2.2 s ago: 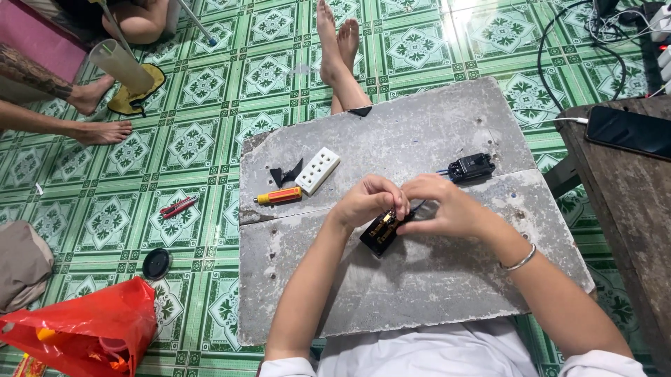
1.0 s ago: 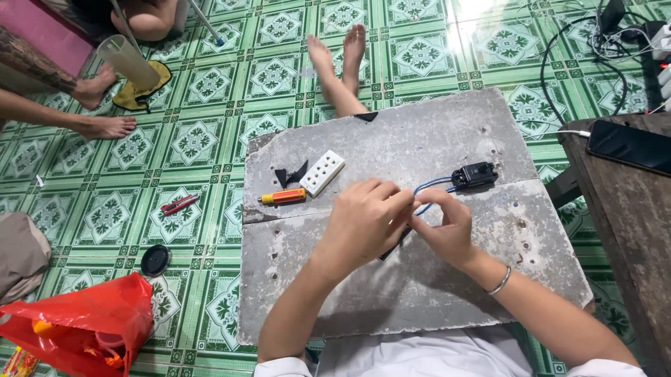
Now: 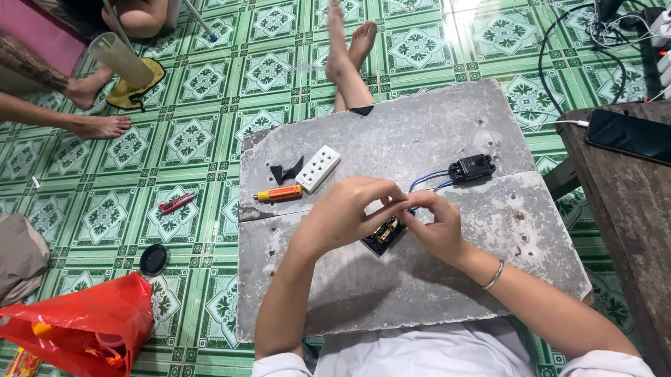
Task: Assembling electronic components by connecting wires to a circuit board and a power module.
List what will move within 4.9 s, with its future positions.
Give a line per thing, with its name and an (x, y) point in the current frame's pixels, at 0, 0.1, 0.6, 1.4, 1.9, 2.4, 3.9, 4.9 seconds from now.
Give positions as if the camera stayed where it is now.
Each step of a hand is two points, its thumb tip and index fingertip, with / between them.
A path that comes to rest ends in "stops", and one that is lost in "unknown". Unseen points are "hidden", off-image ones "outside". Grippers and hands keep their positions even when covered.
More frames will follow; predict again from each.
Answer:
left hand: (403, 209)/(404, 207) (402, 210)/(407, 204) (395, 208)/(394, 206) (389, 201)/(401, 191) (397, 201)/(392, 201) (391, 196)/(389, 196) (403, 198)/(402, 197) (393, 221)/(394, 215)
right hand: (396, 211)/(401, 203) (393, 212)/(399, 204) (389, 213)/(397, 202) (396, 205)/(389, 205) (410, 205)/(394, 200) (399, 206)/(385, 206) (392, 213)/(397, 209) (393, 216)/(390, 213)

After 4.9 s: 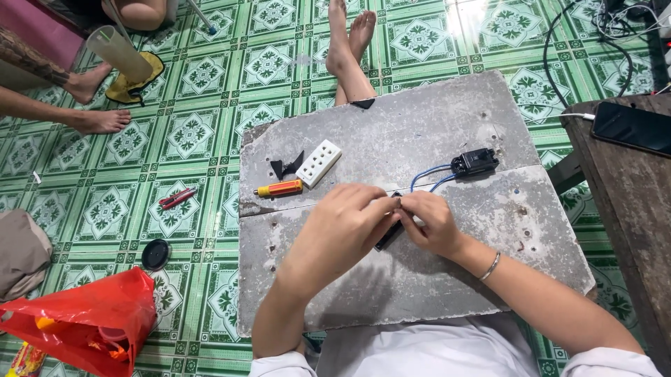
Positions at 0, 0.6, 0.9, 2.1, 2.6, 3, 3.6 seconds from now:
left hand: (393, 216)/(395, 209) (394, 207)/(388, 204) (403, 194)/(396, 197) (417, 195)/(410, 198) (409, 194)/(407, 195) (401, 190)/(397, 191) (405, 193)/(396, 192)
right hand: (394, 210)/(390, 207) (393, 209)/(389, 205) (396, 209)/(393, 209) (411, 203)/(398, 212) (408, 203)/(397, 212) (395, 207)/(382, 208) (392, 215)/(386, 209)

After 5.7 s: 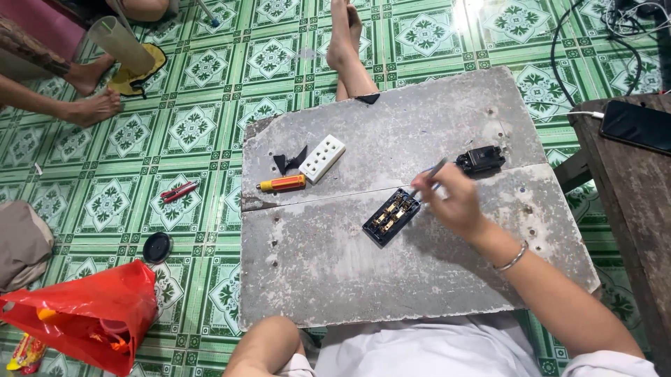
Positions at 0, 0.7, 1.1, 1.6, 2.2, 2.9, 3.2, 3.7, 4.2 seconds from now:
thin metal screwdriver: (428, 178) (428, 186) (426, 184) (417, 181) (407, 177) (408, 178) (408, 178) (403, 180) (406, 185)
right hand: (413, 185)/(413, 186) (414, 189)/(411, 188) (416, 193)/(412, 188) (406, 194)/(408, 190) (401, 186)/(405, 194) (403, 184)/(405, 190) (403, 185)/(402, 189) (399, 201)/(390, 189) (411, 228)/(401, 197)

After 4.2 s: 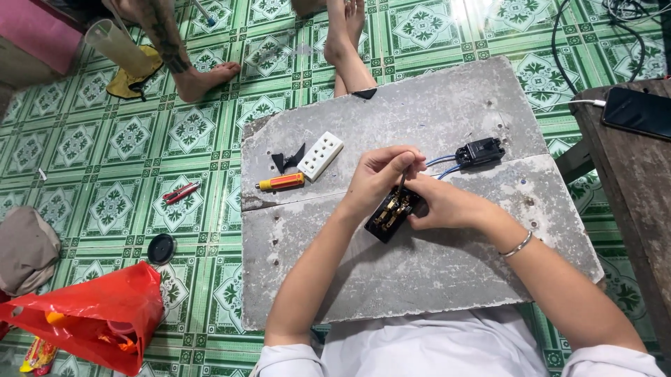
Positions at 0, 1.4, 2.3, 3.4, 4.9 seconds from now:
black socket base with brass contacts: (392, 214) (394, 205) (397, 198) (385, 209) (394, 212)
left hand: (411, 155)/(422, 156) (407, 150)/(418, 147) (402, 144)/(414, 135) (375, 252)/(378, 193) (348, 188)/(348, 181)
right hand: (410, 224)/(399, 193) (397, 218)/(398, 188) (393, 198)/(400, 164) (399, 191)/(392, 183) (396, 196)/(391, 187)

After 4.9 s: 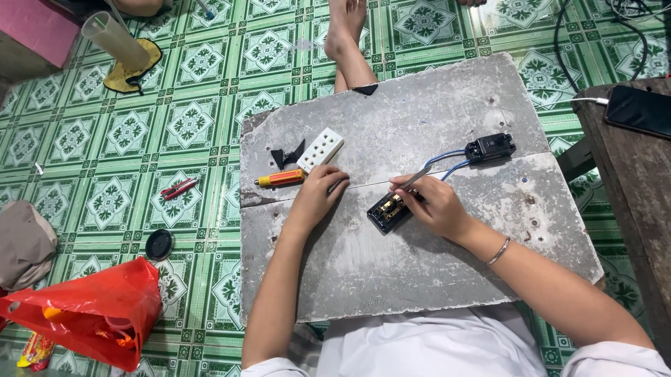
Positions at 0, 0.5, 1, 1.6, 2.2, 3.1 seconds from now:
left hand: (347, 184)/(347, 177) (345, 182)/(344, 174) (346, 182)/(345, 177) (298, 158)/(297, 156) (297, 161)/(298, 156) (297, 168)/(302, 164)

